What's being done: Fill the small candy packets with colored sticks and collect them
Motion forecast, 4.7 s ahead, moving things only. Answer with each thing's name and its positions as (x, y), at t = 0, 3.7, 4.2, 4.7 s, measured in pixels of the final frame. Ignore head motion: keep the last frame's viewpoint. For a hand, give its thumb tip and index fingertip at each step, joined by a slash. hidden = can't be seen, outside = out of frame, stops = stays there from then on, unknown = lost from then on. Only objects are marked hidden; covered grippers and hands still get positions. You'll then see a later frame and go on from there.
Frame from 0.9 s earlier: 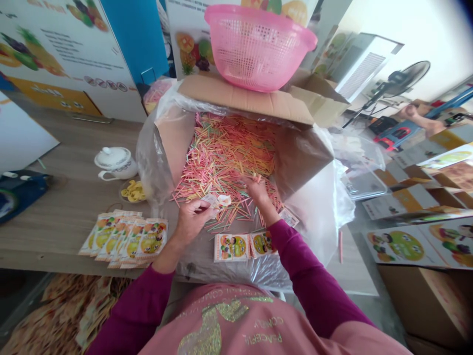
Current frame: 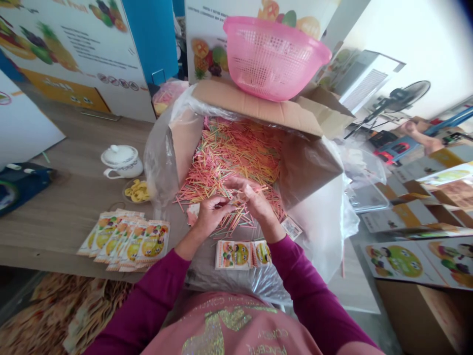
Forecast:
small printed candy packet: (225, 202) (153, 255) stops
bunch of colored candy sticks: hidden hidden (256, 194) (270, 184)
left hand: (235, 206)/(230, 205) (206, 219)/(209, 224) (203, 215)/(207, 217) (209, 210)/(209, 214)

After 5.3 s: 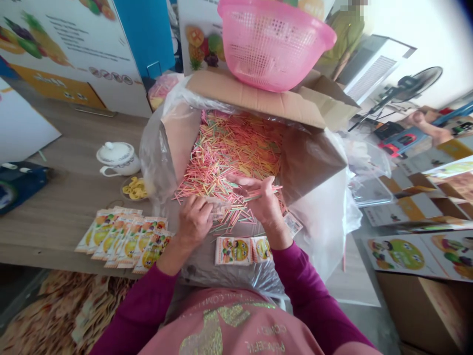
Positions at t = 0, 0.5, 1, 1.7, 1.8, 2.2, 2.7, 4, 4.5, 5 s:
small printed candy packet: (216, 210) (212, 206) (216, 202) (227, 209) (219, 205) (170, 232) (163, 235) stops
bunch of colored candy sticks: (266, 190) (242, 193) (227, 200) hidden hidden hidden hidden hidden hidden hidden
bunch of colored candy sticks: hidden hidden hidden hidden hidden hidden hidden (258, 176) (272, 176) (248, 189)
left hand: (211, 211)/(215, 213) (211, 207)/(209, 213) (223, 209)/(219, 209) (228, 208)/(227, 211) (222, 209)/(221, 214) (173, 232)/(176, 223) (208, 218)/(211, 220) (211, 215)/(211, 217) (213, 211)/(213, 214) (211, 216)/(212, 218)
right hand: (269, 172)/(235, 186) (251, 174)/(217, 182) (227, 195)/(206, 194) (231, 199)/(216, 185) (223, 213)/(212, 192) (242, 216)/(233, 206) (241, 208)/(241, 210) (252, 176)/(255, 172) (262, 170)/(255, 171) (237, 189)/(232, 188)

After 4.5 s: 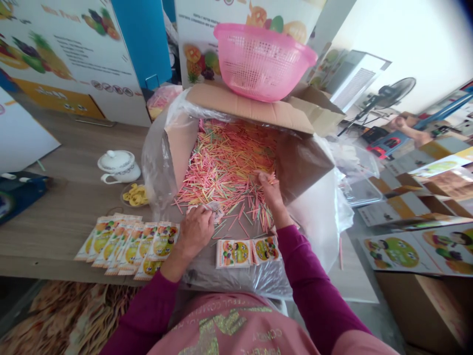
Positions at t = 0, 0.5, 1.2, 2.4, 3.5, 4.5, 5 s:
small printed candy packet: (211, 210) (209, 210) (210, 211) (210, 237) (158, 252) stops
bunch of colored candy sticks: (268, 178) (246, 192) (250, 191) hidden hidden hidden hidden
left hand: (212, 214)/(212, 218) (211, 220)/(212, 221) (208, 217)/(210, 220) (205, 233)/(204, 242) (208, 223)/(210, 219) stops
right hand: (258, 173)/(251, 174) (235, 193)/(231, 192) (244, 185)/(229, 179) (237, 195)/(226, 195) (258, 211)/(251, 211) (242, 201)/(238, 196) (254, 183)/(251, 184)

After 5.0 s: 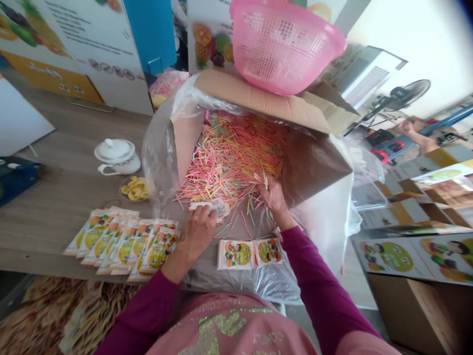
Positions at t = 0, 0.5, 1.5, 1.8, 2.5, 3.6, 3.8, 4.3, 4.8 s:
small printed candy packet: (211, 207) (209, 209) (211, 208) (219, 207) (224, 209) (222, 236) (206, 246) (182, 248) (159, 249)
bunch of colored candy sticks: (265, 181) (269, 185) (254, 198) (271, 193) (280, 199) hidden hidden hidden hidden
left hand: (211, 218)/(214, 217) (207, 222)/(211, 220) (205, 214)/(207, 216) (211, 210)/(213, 213) (226, 217)/(223, 215) (236, 234)/(235, 239) (201, 247)/(202, 254) (197, 232)/(204, 222) (203, 220)/(205, 226)
right hand: (259, 183)/(256, 183) (259, 180)/(251, 187) (245, 195)/(234, 192) (259, 188)/(241, 181) (268, 189)/(244, 170) (215, 228)/(196, 222) (229, 213)/(209, 204) (275, 202)/(261, 194) (268, 190)/(259, 185)

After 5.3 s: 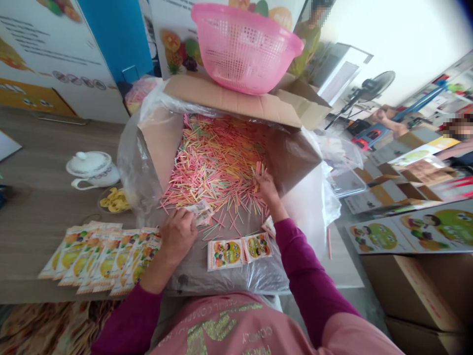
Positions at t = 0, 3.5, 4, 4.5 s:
small printed candy packet: (197, 211) (197, 213) (206, 214) (204, 239)
bunch of colored candy sticks: (259, 171) (263, 187) (222, 205) hidden
left hand: (192, 217)/(193, 222) (194, 216)/(197, 217) (216, 222)/(212, 220) (206, 243)/(208, 242)
right hand: (253, 172)/(248, 177) (261, 176)/(241, 182) (221, 204)/(203, 211) (212, 224)/(195, 215)

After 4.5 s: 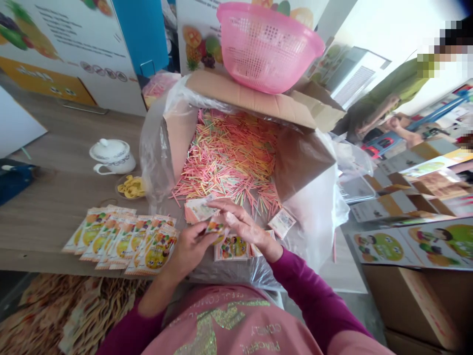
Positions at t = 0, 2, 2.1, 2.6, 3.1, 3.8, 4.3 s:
small printed candy packet: (215, 228) (161, 247) stops
small printed candy packet: (201, 208) (209, 203) (210, 202) (208, 203) (208, 204) (217, 204) (222, 211)
bunch of colored candy sticks: hidden (270, 178) (265, 177) (266, 178) (268, 180) (237, 191) (227, 207)
left hand: (216, 233)/(217, 232) (207, 211)/(209, 213) (207, 212)/(208, 213) (199, 208)/(203, 213) (203, 206)/(204, 211) (226, 211)/(222, 210) (234, 219)/(230, 211)
right hand: (225, 214)/(208, 204) (260, 176)/(263, 183) (257, 176)/(258, 181) unknown

